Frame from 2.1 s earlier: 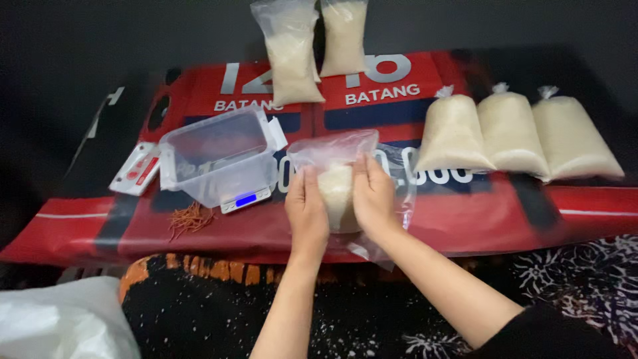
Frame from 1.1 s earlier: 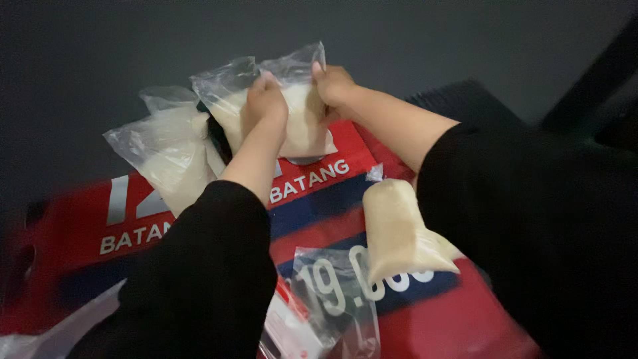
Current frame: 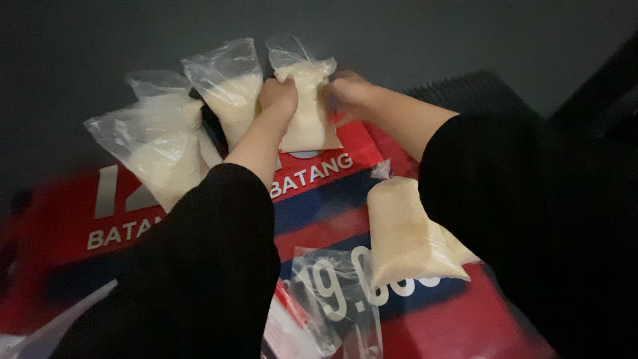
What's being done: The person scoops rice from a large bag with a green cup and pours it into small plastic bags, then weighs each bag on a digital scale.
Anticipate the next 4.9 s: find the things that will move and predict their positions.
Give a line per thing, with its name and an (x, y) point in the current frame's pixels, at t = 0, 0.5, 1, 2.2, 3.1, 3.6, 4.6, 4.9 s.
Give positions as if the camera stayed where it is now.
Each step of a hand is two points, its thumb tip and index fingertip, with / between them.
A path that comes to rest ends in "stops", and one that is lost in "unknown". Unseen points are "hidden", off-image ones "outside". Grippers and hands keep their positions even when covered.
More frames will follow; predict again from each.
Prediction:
clear plastic bag of rice: (306, 102) (310, 91) (301, 76) (354, 349) stops
clear plastic bag with folded rim: (344, 299) (344, 299) (344, 299) (348, 305) outside outside outside (314, 342)
left hand: (289, 79)/(279, 84) (285, 73)/(278, 74) (303, 106)/(292, 101) outside/(300, 343) outside outside outside outside
right hand: (320, 84)/(324, 81) (315, 98)/(319, 71) (318, 93)/(322, 76) (369, 319)/(371, 312) (359, 348)/outside (390, 316)/(382, 303) outside (338, 351)/(358, 337)

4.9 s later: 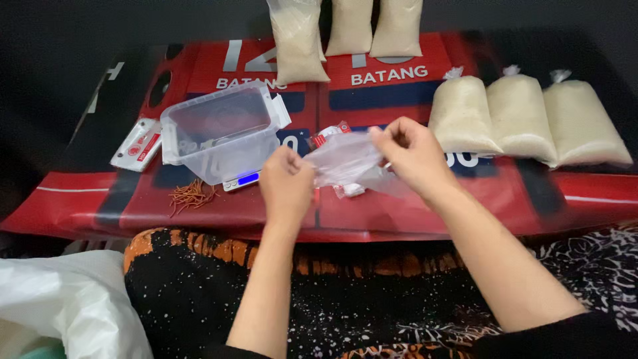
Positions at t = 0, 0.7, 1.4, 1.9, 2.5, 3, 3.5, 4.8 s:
clear plastic bag with folded rim: (347, 163) (346, 162) (348, 158) (330, 168) (331, 144) (332, 173) (346, 170) (96, 220)
left hand: (311, 164)/(302, 172) (321, 152)/(316, 154) (296, 141)/(317, 144) (295, 135)/(316, 139) (299, 161)/(286, 156) (285, 158)/(290, 159) (305, 156)/(323, 167) (63, 248)/(105, 239)
right hand: (368, 137)/(383, 144) (376, 140)/(372, 143) (372, 116)/(359, 129) (352, 156)/(340, 160) (359, 155)/(348, 139) (362, 183)/(355, 150) (353, 206)/(353, 156) (144, 264)/(105, 230)

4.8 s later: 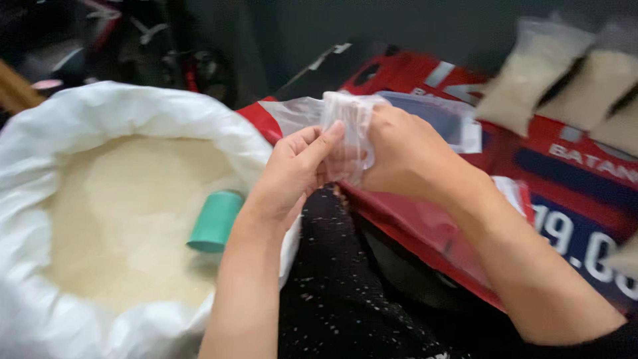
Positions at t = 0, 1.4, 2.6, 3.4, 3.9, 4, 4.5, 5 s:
clear plastic bag with folded rim: (334, 130) (81, 191) (136, 191) (162, 184) (184, 213) (186, 215) (157, 205) (102, 213)
green plastic cup: (215, 221) (233, 246) (220, 151) (198, 137) (176, 140) (174, 143) (194, 112) (229, 218)
left hand: (334, 132)/(348, 142) (29, 203)/(33, 198) (108, 191)/(115, 174) (119, 165)/(144, 147) (113, 171)/(135, 148) (116, 174)/(137, 155) (54, 154)/(77, 136) outside/(3, 140)
right hand: (356, 173)/(350, 137) (215, 256)/(225, 209) (199, 131)/(245, 143) (154, 152)/(207, 90) (161, 183)/(162, 111) (168, 188)/(156, 120) (174, 155)/(199, 94) (235, 233)/(208, 200)

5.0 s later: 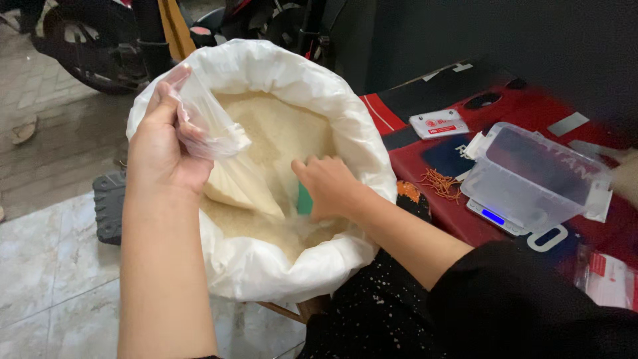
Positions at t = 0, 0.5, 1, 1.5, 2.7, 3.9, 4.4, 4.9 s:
clear plastic bag with folded rim: (227, 158) (225, 154) (248, 160) (301, 178) (254, 167) (269, 171) (284, 174) (277, 179)
green plastic cup: (306, 197) (309, 214) (312, 142) (311, 106) (300, 130) (320, 136) (305, 91) (266, 75)
left hand: (168, 86)/(184, 73) (164, 80)/(183, 67) (193, 79)/(213, 69) (249, 107)/(269, 105) (193, 68)/(216, 78) (235, 76)/(257, 80) (247, 84)/(267, 86) (227, 91)/(242, 91)
right hand: (316, 213)/(303, 175) (307, 198)/(322, 179) (323, 119)/(333, 132) (302, 111)/(351, 66) (305, 165)/(309, 111) (334, 115)/(346, 127) (291, 85)/(354, 47) (247, 105)/(296, 37)

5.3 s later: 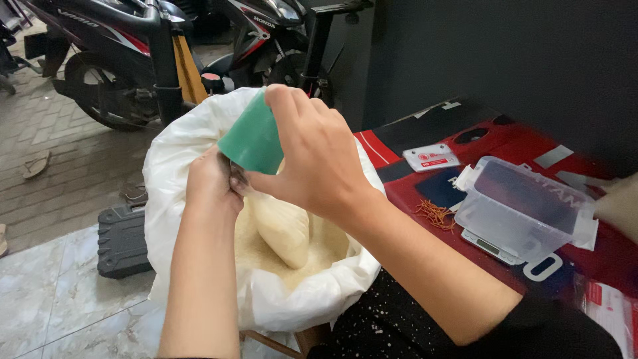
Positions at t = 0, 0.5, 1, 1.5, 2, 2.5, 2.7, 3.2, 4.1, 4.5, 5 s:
clear plastic bag with folded rim: (279, 219) (269, 210) (262, 206) (265, 203) (279, 190) (286, 190) (266, 181) (263, 187) (261, 153) (254, 158) (334, 129)
green plastic cup: (254, 136) (307, 133) (306, 220) stops
left hand: (227, 142)/(238, 143) (223, 135)/(236, 144) (211, 120)/(228, 131) (224, 117)/(242, 127) (253, 147)/(251, 143) (269, 155)/(276, 161) (229, 155)/(249, 170) (211, 159)/(232, 175) (202, 120)/(224, 137) (194, 129)/(213, 145) (285, 79)/(304, 101)
right hand: (251, 169)/(269, 99) (301, 165)/(322, 110) (284, 181)/(290, 186) (271, 184)/(277, 139) (292, 162)/(274, 151) (280, 146)/(271, 127) (302, 166)/(314, 151) (312, 181)/(303, 192) (341, 158)/(292, 176) (333, 160)/(283, 194) (481, 132)/(445, 131)

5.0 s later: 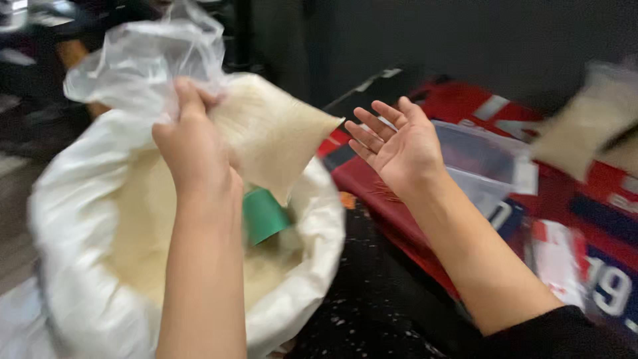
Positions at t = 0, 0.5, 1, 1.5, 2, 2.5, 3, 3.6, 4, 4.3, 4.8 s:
clear plastic bag with folded rim: (254, 125) (484, 98) (486, 142) (483, 156) (485, 157) (478, 158) (474, 157) (486, 159) (485, 150) (490, 153) (490, 153)
green plastic cup: (265, 215) (265, 215) (265, 215) (265, 215) (265, 215) (265, 215) (265, 215) (265, 215) (265, 215) (265, 215) (271, 228)
left hand: (182, 80)/(210, 101) (493, 34)/(497, 57) (491, 108)/(491, 121) (478, 138)/(478, 148) (494, 136)/(484, 129) (450, 125)/(453, 127) (439, 131)/(436, 139) (477, 130)/(455, 130) (469, 139)/(465, 123) (355, 167)/(348, 165) (251, 239)/(247, 233)
right hand: (405, 100)/(374, 104) (523, 118)/(503, 123) (523, 169)/(518, 168) (510, 180)/(507, 175) (523, 164)/(525, 163) (520, 146)/(517, 151) (520, 132)/(514, 137) (507, 126)/(517, 127) (504, 138)/(510, 119) (371, 191)/(372, 179) (304, 252)/(296, 243)

